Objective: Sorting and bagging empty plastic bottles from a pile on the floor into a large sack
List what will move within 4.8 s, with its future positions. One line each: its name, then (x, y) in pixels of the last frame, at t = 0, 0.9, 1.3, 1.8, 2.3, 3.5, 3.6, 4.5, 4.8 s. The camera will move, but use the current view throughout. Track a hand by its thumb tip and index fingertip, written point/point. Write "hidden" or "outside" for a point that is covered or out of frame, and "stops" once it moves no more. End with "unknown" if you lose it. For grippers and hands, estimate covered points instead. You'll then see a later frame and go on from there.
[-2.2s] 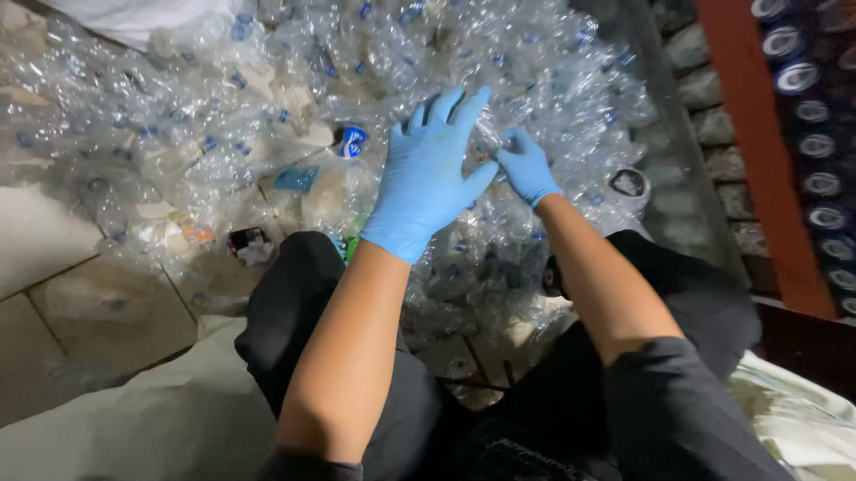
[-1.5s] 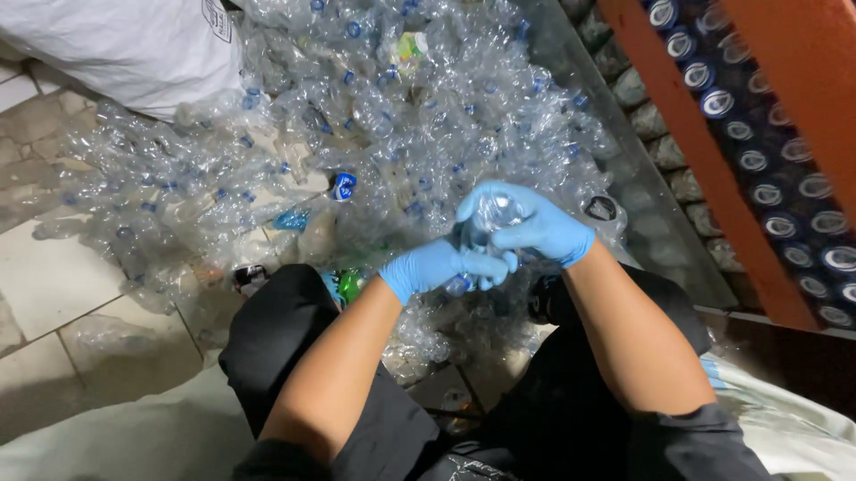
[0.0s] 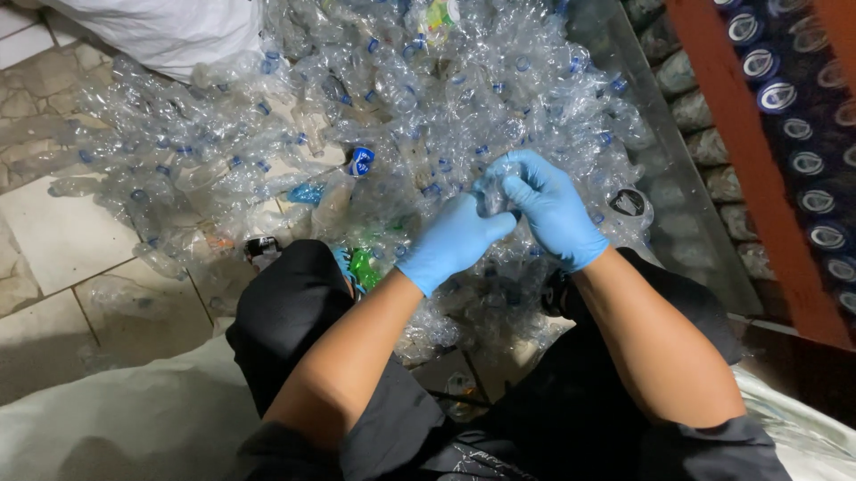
clear plastic bottle with blue neck ring: (492, 198) (482, 182) (460, 180) (500, 178) (513, 167) outside outside outside hidden
left hand: (515, 223)/(500, 230) (497, 195)/(469, 190) (489, 179)/(496, 220) (497, 182)/(488, 172) (490, 182)/(487, 169) (474, 211)/(467, 210) (470, 213)/(465, 210) (446, 205)/(436, 189) (469, 221)/(450, 214)
right hand: (500, 179)/(492, 169) (492, 162)/(484, 150) (499, 174)/(485, 153) (493, 198)/(487, 188) (493, 153)/(504, 152) outside outside (461, 215)/(463, 193) (423, 217)/(425, 210)

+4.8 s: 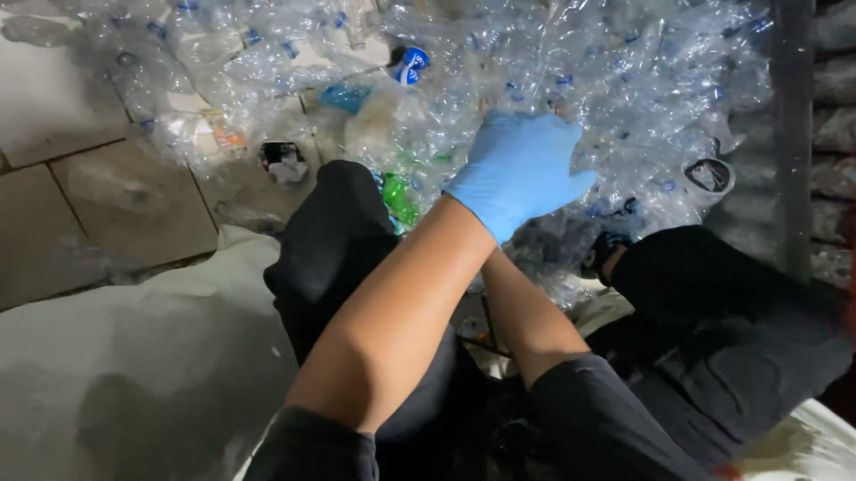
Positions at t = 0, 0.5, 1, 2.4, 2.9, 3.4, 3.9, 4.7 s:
clear plastic bottle with blue neck ring: hidden (617, 77) (667, 99) (674, 125) (666, 143) (666, 136) (647, 210) (665, 200)
left hand: (584, 170)/(556, 155) (584, 161)/(567, 76) (556, 128)/(596, 65) (629, 176)/(654, 102) (657, 197)/(640, 164) (639, 166)/(635, 177) (630, 184)/(639, 229) (673, 234)/(631, 175)
right hand: (491, 148)/(494, 140) (628, 85)/(629, 94) (652, 108)/(695, 63) (724, 76)/(725, 69) (740, 61)/(710, 89) (725, 68)/(713, 78) (683, 148)/(691, 173) (711, 120)/(705, 151)

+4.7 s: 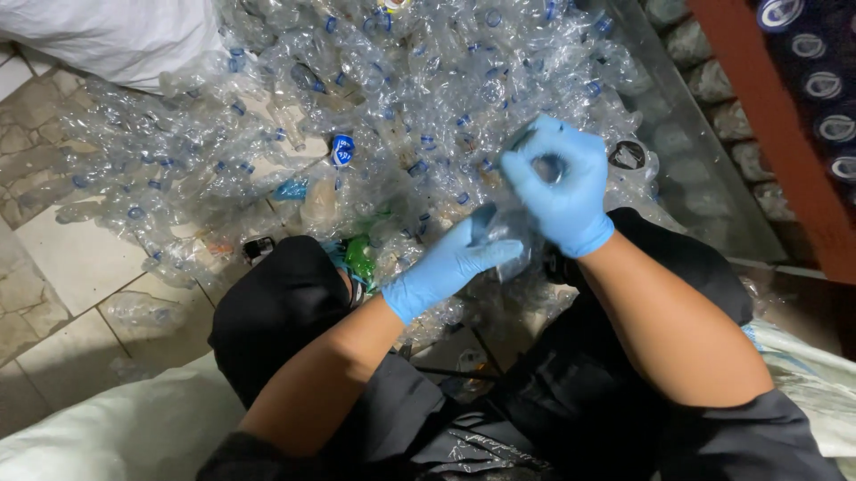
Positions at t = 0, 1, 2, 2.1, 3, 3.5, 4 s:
clear plastic bottle with blue neck ring: (522, 220) (505, 199) outside outside hidden hidden hidden
left hand: (538, 248)/(514, 199) (493, 203)/(503, 247) (455, 209)/(455, 196) (447, 218)/(446, 204) (441, 198)/(429, 180) (415, 200)/(405, 190) (420, 185)/(406, 183)
right hand: (503, 154)/(518, 176) (491, 146)/(513, 162) outside outside outside (477, 208)/(481, 187) (424, 259)/(422, 232)

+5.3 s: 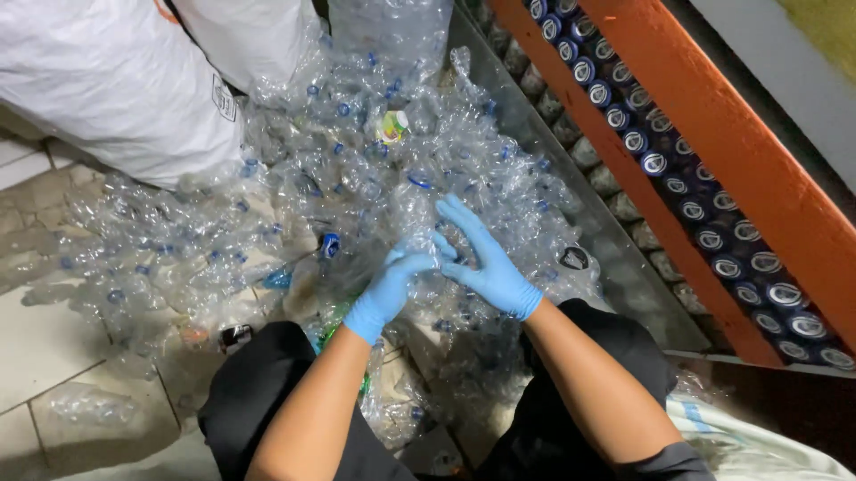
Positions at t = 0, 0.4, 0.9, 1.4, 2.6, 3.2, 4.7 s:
clear plastic bottle with blue neck ring: (416, 222) (448, 247) (454, 256) (456, 306) (452, 243) (449, 274) outside
left hand: (439, 261)/(444, 243) (476, 297)/(454, 277) (471, 298)/(451, 299) (460, 359)/(459, 277) (433, 283)/(421, 229) (466, 318)/(473, 298) (422, 298)/(417, 282)
right hand: (442, 266)/(439, 200) (444, 258)/(444, 223) (443, 256)/(439, 228) (452, 333)/(437, 289) (454, 219)/(466, 214) (434, 294)/(430, 266) outside

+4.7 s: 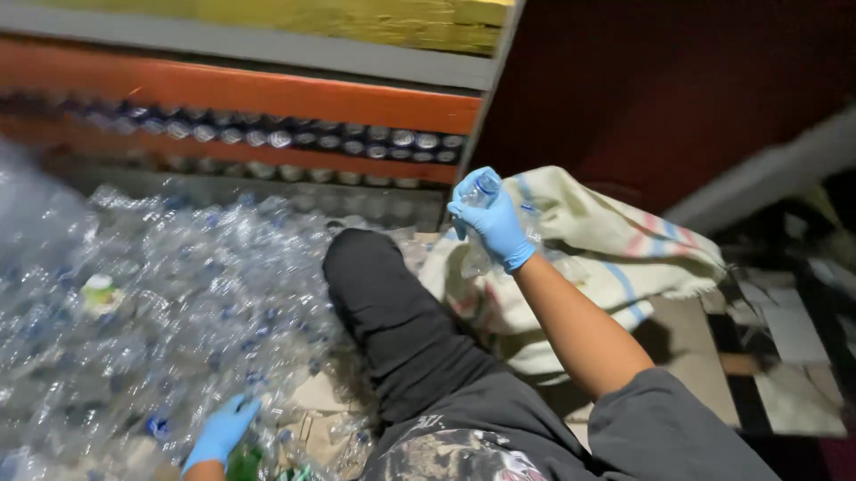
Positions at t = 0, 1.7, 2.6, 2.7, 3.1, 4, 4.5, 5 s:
clear plastic bottle with blue neck ring: (479, 224) (527, 222) (527, 222) (527, 222) (527, 222) hidden hidden hidden
cream woven sack with red and blue stripes: (568, 267) (564, 258) (557, 253) (553, 256) (545, 251) (543, 257) (541, 254) (559, 268)
right hand: (455, 209)/(467, 193) (605, 192)/(621, 175) (544, 281)/(550, 226) (552, 267)/(560, 217) (549, 222)/(563, 221) (549, 281)/(559, 238) (509, 243)/(538, 210) (529, 215)/(543, 206)

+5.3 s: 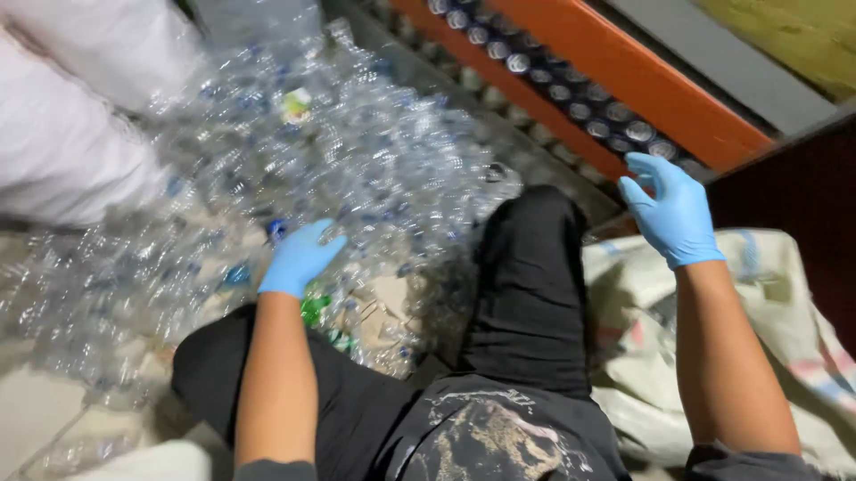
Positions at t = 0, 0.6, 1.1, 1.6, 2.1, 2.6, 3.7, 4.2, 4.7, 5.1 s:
clear plastic bottle with blue neck ring: hidden hidden hidden (342, 196) (376, 282) (393, 304) (387, 305) (384, 294) (389, 289) (418, 273)
left hand: (343, 237)/(330, 223) (282, 213)/(271, 203) (286, 207)/(277, 201) (350, 212)/(334, 209) (385, 287)/(399, 293) (414, 330)/(413, 332) (401, 322)/(404, 315) (395, 317)/(396, 307) (392, 318)/(389, 302) (430, 307)/(424, 296)
right hand: (624, 185)/(631, 158) (371, 234)/(366, 221) (377, 248)/(368, 244) (367, 219)/(366, 191) (418, 259)/(345, 224) (370, 274)/(371, 274) (371, 310)/(364, 278) (363, 300)/(364, 267) (369, 292)/(371, 261) (414, 279)/(416, 245)

